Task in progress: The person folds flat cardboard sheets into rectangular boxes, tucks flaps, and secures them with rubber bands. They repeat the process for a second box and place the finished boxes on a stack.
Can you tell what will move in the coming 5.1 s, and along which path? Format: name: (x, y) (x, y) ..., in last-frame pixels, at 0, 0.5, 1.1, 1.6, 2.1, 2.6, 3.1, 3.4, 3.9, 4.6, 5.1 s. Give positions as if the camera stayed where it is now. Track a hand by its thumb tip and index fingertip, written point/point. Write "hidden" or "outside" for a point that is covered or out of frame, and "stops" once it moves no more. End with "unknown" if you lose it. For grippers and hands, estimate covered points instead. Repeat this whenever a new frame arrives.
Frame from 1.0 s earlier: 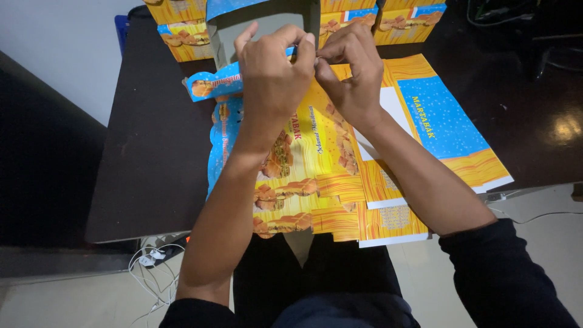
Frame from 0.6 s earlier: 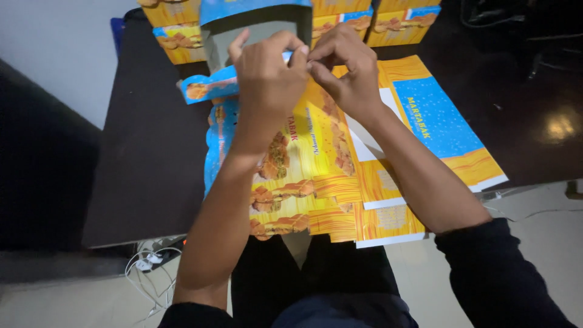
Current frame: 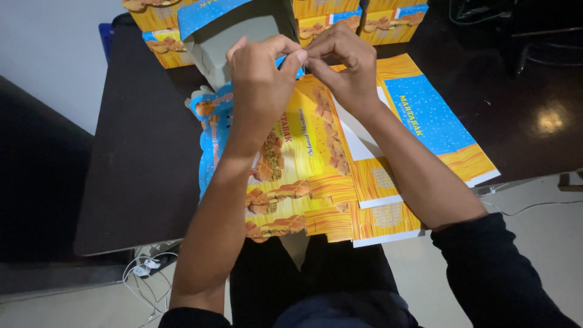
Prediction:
yellow and blue martabak box: (241, 55) (247, 55) (254, 55) (263, 48) (265, 49) (260, 46) (260, 47) (264, 49) (301, 54) (299, 48) (296, 48)
left hand: (305, 49)/(304, 59) (315, 57)/(304, 68) (322, 70)/(302, 74) (316, 57)/(299, 72) (323, 55)/(304, 66) (329, 53)/(315, 56) (331, 55)/(315, 54) (337, 56)/(311, 28) (258, 14)/outside (244, 26)/(244, 21) (246, 22)/(253, 38)
right hand: (302, 51)/(310, 63) (308, 63)/(311, 62) (305, 65)/(323, 59) (311, 67)/(321, 50) (313, 62)/(320, 61) (316, 64)/(318, 54) (319, 68)/(322, 57) (326, 55)/(331, 46) (369, 5)/(372, 13) outside/(354, 30) (336, 29)/(346, 23)

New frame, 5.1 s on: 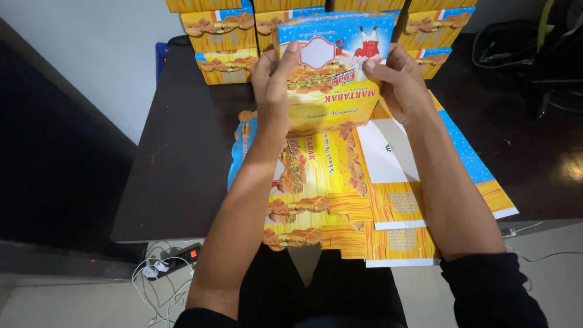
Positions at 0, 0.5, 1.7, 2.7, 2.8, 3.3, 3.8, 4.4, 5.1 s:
yellow and blue martabak box: (330, 75) (324, 83) (331, 98) (329, 92) (329, 93) (327, 99) (326, 105) (334, 83) outside
left hand: (291, 51)/(294, 64) (286, 57)/(277, 76) (288, 64)/(288, 62) (293, 60)/(281, 67) (293, 57)/(280, 55) (286, 67)/(283, 72) (287, 81)/(284, 93) (305, 57)/(283, 47) outside
right hand: (368, 61)/(376, 58) (366, 64)/(363, 65) (358, 82)/(356, 58) (362, 73)/(362, 47) (361, 73)/(361, 49) (359, 80)/(356, 59) (353, 78)/(343, 90) (379, 56)/(355, 67) (385, 55)/(360, 58)

